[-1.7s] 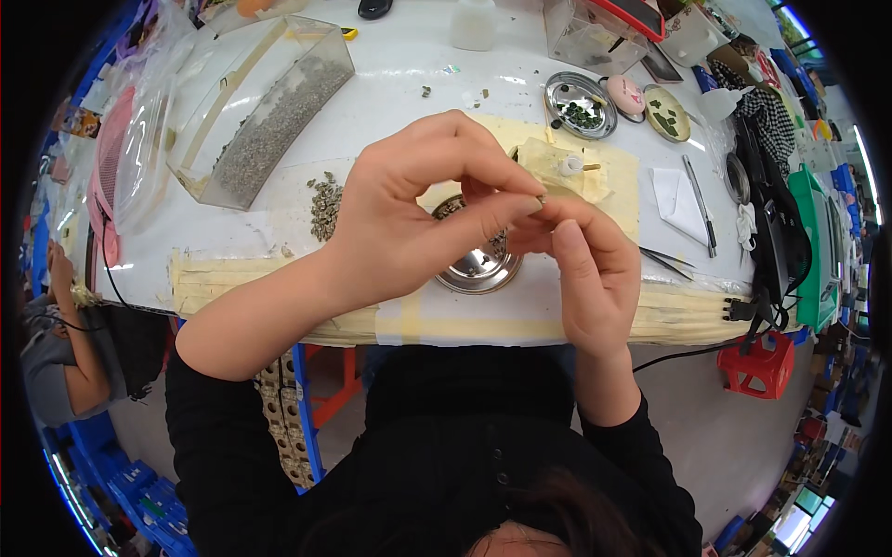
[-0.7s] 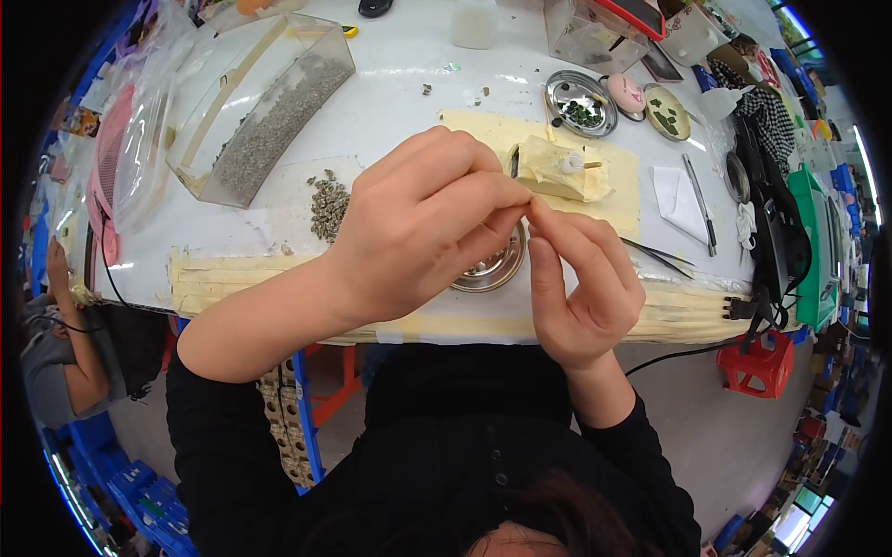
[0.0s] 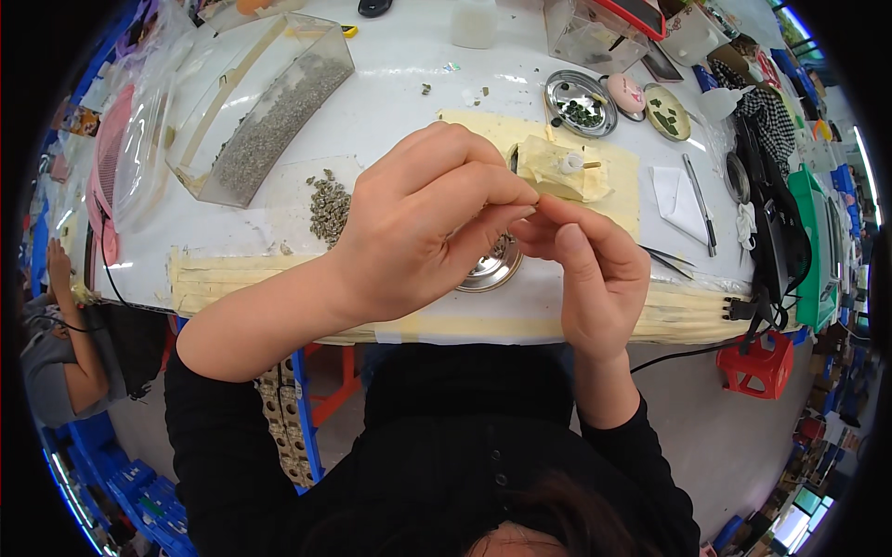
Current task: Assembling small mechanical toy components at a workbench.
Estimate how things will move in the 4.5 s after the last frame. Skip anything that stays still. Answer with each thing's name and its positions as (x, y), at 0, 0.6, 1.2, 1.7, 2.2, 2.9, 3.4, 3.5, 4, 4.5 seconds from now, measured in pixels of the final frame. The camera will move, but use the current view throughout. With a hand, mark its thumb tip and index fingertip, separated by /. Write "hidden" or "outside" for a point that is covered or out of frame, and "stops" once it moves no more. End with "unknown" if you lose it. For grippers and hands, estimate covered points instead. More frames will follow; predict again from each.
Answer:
tiny grey-green toy component: (537, 203) hidden hidden (533, 211) (532, 242) (537, 233) (533, 214) (532, 202) (542, 219) (519, 205)
left hand: (506, 201)/(526, 189) (497, 250)/(547, 237) (505, 228)/(532, 212) (511, 222)/(521, 204) (522, 242)/(522, 238) (515, 244)/(524, 232) (516, 222)/(520, 218) (516, 210)/(522, 206) (510, 221)/(538, 203) (493, 210)/(516, 190)
right hand: (558, 231)/(541, 196) (568, 235)/(538, 228) (542, 238)/(549, 213) (533, 234)/(540, 210) (519, 248)/(539, 229) (528, 237)/(546, 230) (530, 234)/(539, 217) (530, 232)/(536, 209) (554, 224)/(529, 208) (521, 235)/(528, 210)

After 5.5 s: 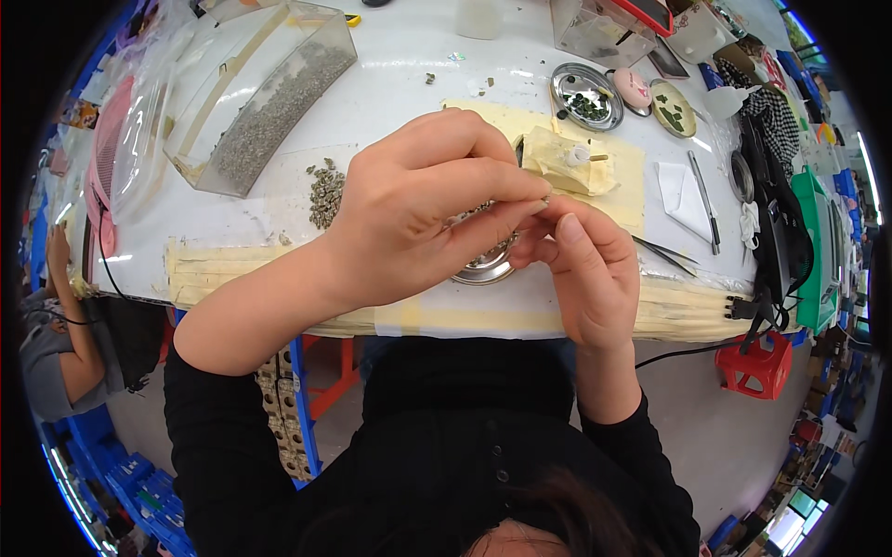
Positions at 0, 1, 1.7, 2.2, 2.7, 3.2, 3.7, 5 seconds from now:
tiny grey-green toy component: (546, 199) (537, 179) (551, 213) (535, 184) (545, 201) (536, 185) (539, 187) (531, 182)
left hand: (511, 202)/(537, 186) (505, 189)/(524, 172) (516, 213)/(542, 198) (508, 192)/(526, 179) (515, 202)/(537, 188) (509, 193)/(524, 181) (508, 194)/(526, 181) (505, 187)/(522, 174)
right hand: (561, 229)/(527, 194) (553, 226)/(544, 181) (554, 224)/(536, 197) (540, 222)/(538, 188) (545, 226)/(530, 200) (548, 224)/(538, 192) (561, 221)/(536, 184) (548, 223)/(537, 182)

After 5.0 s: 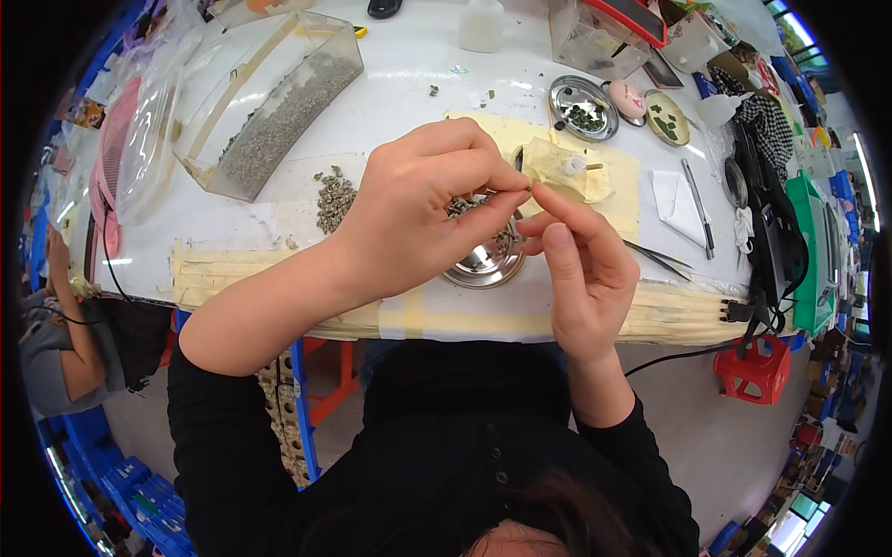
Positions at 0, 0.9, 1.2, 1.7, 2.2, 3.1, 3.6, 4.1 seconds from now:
tiny grey-green toy component: (530, 189) (531, 198) (531, 194) (530, 199) (531, 202) (529, 192) (520, 194) (474, 212)
left hand: (505, 195)/(521, 182) (506, 205)/(522, 189) (506, 206)/(522, 188) (506, 206)/(522, 190) (503, 204)/(522, 187) (503, 198)/(518, 183) (501, 202)/(507, 190) (461, 224)/(464, 212)
right hand: (546, 229)/(535, 189) (555, 227)/(530, 198) (556, 230)/(539, 198) (554, 229)/(531, 194) (548, 230)/(530, 197) (553, 226)/(537, 197) (540, 239)/(528, 211) (533, 240)/(519, 215)

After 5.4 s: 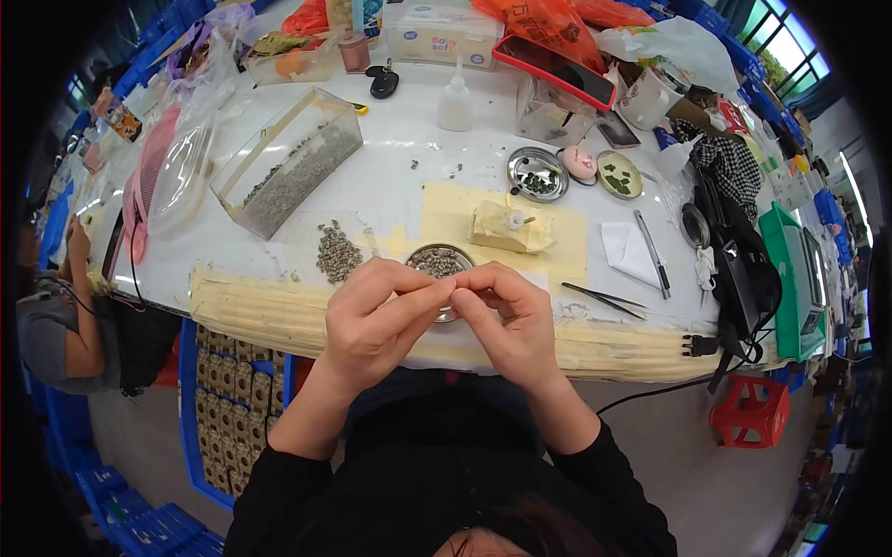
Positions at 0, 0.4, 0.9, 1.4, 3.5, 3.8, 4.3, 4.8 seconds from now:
tiny grey-green toy component: (454, 284) (454, 291) (456, 294) (458, 297) (464, 296) (462, 295) (460, 300) (432, 280)
left hand: (438, 297)/(450, 281) (433, 307)/(448, 285) (436, 302)/(448, 283) (442, 306)/(453, 286) (446, 307)/(455, 289) (445, 306)/(453, 289) (444, 309)/(453, 291) (419, 289)/(425, 273)
right hand: (453, 297)/(447, 287) (457, 296)/(454, 287) (461, 293)/(457, 291) (464, 295)/(455, 294) (466, 296)/(463, 298) (467, 297)/(463, 299) (463, 300)/(462, 301) (479, 291)/(475, 291)

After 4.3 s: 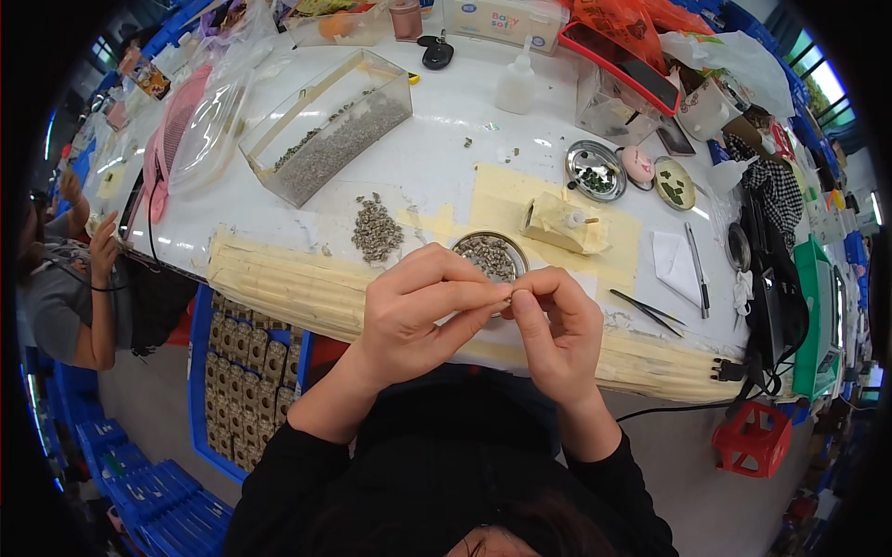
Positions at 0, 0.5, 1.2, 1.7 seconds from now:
tiny grey-green toy component: (509, 297) (480, 271) hidden hidden
left hand: (490, 304)/(504, 288) (464, 279)/(473, 263) (284, 267)/(283, 258) (271, 278)/(274, 284)
right hand: (511, 296)/(509, 297) (530, 290)/(525, 288) (541, 287)/(535, 281) (714, 307)/(711, 300)

